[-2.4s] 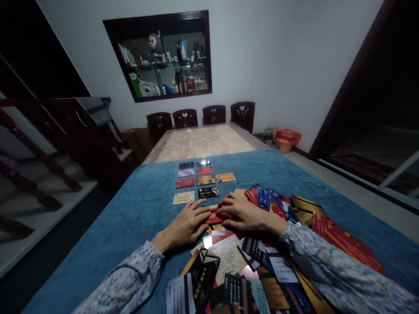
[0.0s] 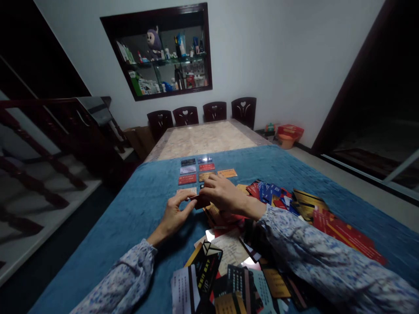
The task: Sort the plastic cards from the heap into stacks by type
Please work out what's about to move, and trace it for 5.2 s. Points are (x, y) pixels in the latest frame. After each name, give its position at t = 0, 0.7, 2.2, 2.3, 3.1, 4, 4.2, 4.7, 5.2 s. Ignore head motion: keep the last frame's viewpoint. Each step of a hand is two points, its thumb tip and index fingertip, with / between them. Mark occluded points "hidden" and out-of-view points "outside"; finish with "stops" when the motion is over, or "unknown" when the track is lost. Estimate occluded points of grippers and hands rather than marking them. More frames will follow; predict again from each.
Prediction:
red plastic card: (200, 201) (191, 208) (188, 209) (188, 209) (193, 191) (185, 178) stops
left hand: (195, 201)/(197, 198) (183, 210)/(182, 211) (182, 211)/(185, 209) (182, 211)/(185, 208) (183, 202)/(188, 185) (179, 186)/(183, 178) stops
right hand: (201, 196)/(201, 196) (206, 211)/(202, 211) (204, 213)/(196, 200) (204, 214)/(196, 200) (206, 195)/(198, 184) (196, 182)/(195, 178) stops

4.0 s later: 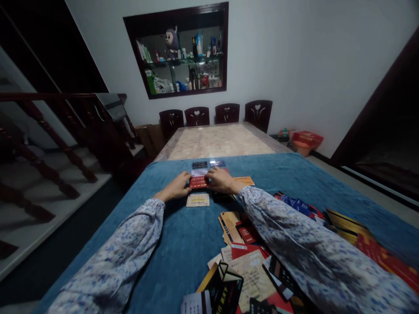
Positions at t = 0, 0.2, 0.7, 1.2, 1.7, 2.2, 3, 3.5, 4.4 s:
cream card with gold print: (252, 277) (252, 277) (252, 277) (252, 277) (252, 277) (252, 277) (252, 277) (253, 272) (225, 244)
left hand: (190, 189)/(195, 180) (190, 189)/(194, 182) (190, 189)/(194, 184) (190, 189)/(195, 182) (190, 189)/(194, 183) (189, 188)/(195, 181) (224, 231)/(227, 216) (255, 279)/(236, 237) (219, 232)/(225, 232)
right hand: (208, 187)/(207, 182) (207, 187)/(207, 183) (207, 188)/(207, 184) (208, 188)/(207, 184) (208, 188)/(205, 179) (222, 195)/(216, 187) (239, 221)/(234, 216) (241, 220)/(235, 218) (236, 251)/(231, 239)

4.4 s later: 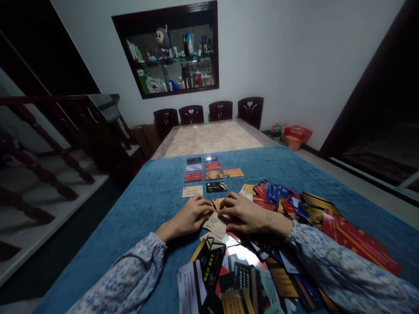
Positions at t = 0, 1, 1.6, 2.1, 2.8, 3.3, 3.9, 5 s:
cream card with gold print: (215, 225) (210, 219) (210, 212) (209, 209) (207, 203) (203, 202) (198, 205) (195, 204)
left hand: (210, 216)/(216, 216) (202, 227)/(201, 230) (201, 211)/(199, 221) (199, 210)/(201, 215) (198, 211)/(200, 216) (197, 202)/(199, 201) (185, 207)/(187, 208) (185, 206)/(187, 206)
right hand: (224, 230)/(221, 221) (221, 232)/(220, 225) (223, 213)/(217, 215) (221, 211)/(218, 213) (213, 200)/(210, 199) (203, 199)/(203, 199) (210, 206)/(205, 204) (206, 204)/(201, 198)

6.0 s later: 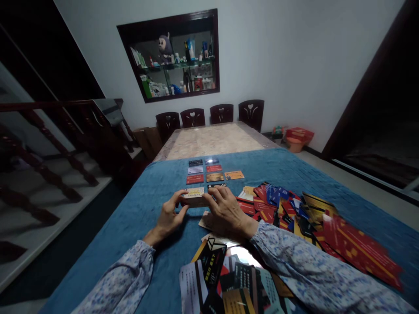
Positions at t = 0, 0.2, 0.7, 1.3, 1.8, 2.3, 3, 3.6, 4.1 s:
cream card with gold print: (194, 201) (197, 200) (197, 198) (193, 188) (194, 192) stops
left hand: (186, 205)/(188, 193) (187, 207)/(189, 194) (188, 205)/(190, 190) (185, 196)/(189, 183) (188, 198)/(192, 190) stops
right hand: (206, 208)/(203, 197) (207, 205)/(203, 196) (208, 201)/(203, 192) (203, 196)/(199, 185) (202, 200)/(203, 193) (202, 199)/(203, 194) (201, 200)/(202, 195) (201, 200)/(202, 195) (202, 196)/(201, 190)

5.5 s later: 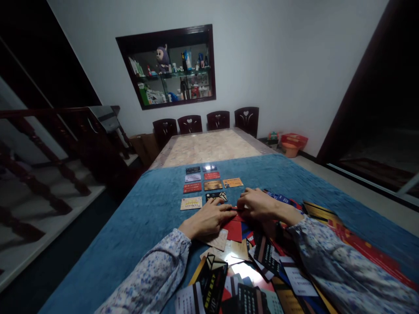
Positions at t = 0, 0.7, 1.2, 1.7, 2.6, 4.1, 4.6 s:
red plastic card: (233, 215) (224, 214) (225, 213) (220, 207) (220, 203) (214, 206) (210, 210)
left hand: (226, 220)/(238, 217) (218, 222)/(221, 219) (218, 217)/(219, 219) (209, 208)/(218, 208) (211, 208)/(216, 212) (204, 211)/(209, 212) (199, 216)/(204, 215)
right hand: (244, 214)/(240, 213) (239, 221)/(231, 215) (236, 215)/(231, 216) (235, 208)/(231, 210) (230, 201)/(227, 201) (224, 207)/(221, 205) (219, 204)/(218, 205)

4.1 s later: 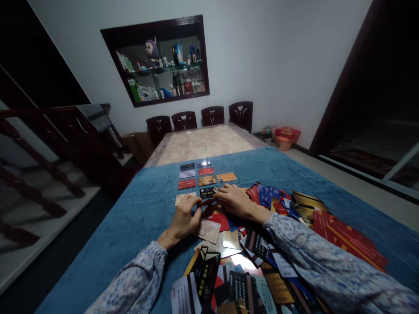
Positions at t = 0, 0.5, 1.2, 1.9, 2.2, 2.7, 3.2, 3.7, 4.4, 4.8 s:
red plastic card: (208, 201) (204, 205) (204, 204) (203, 200) (202, 199) (202, 198) (202, 198) (199, 195) (186, 185) (187, 183)
left hand: (197, 207)/(202, 207) (193, 211)/(197, 210) (194, 208)/(198, 208) (191, 203)/(196, 199) (190, 202)/(196, 197) (190, 202)/(195, 196) (190, 204)/(196, 194) (189, 203)/(193, 187) (180, 191)/(184, 182) (181, 189)/(185, 182)
right hand: (217, 202)/(214, 200) (212, 199)/(211, 200) (211, 206)/(210, 199) (213, 200)/(207, 191) (212, 197)/(207, 191) (210, 199)/(208, 192) (214, 197)/(208, 191) (211, 198)/(203, 188) (196, 188)/(195, 185) (196, 187)/(195, 183)

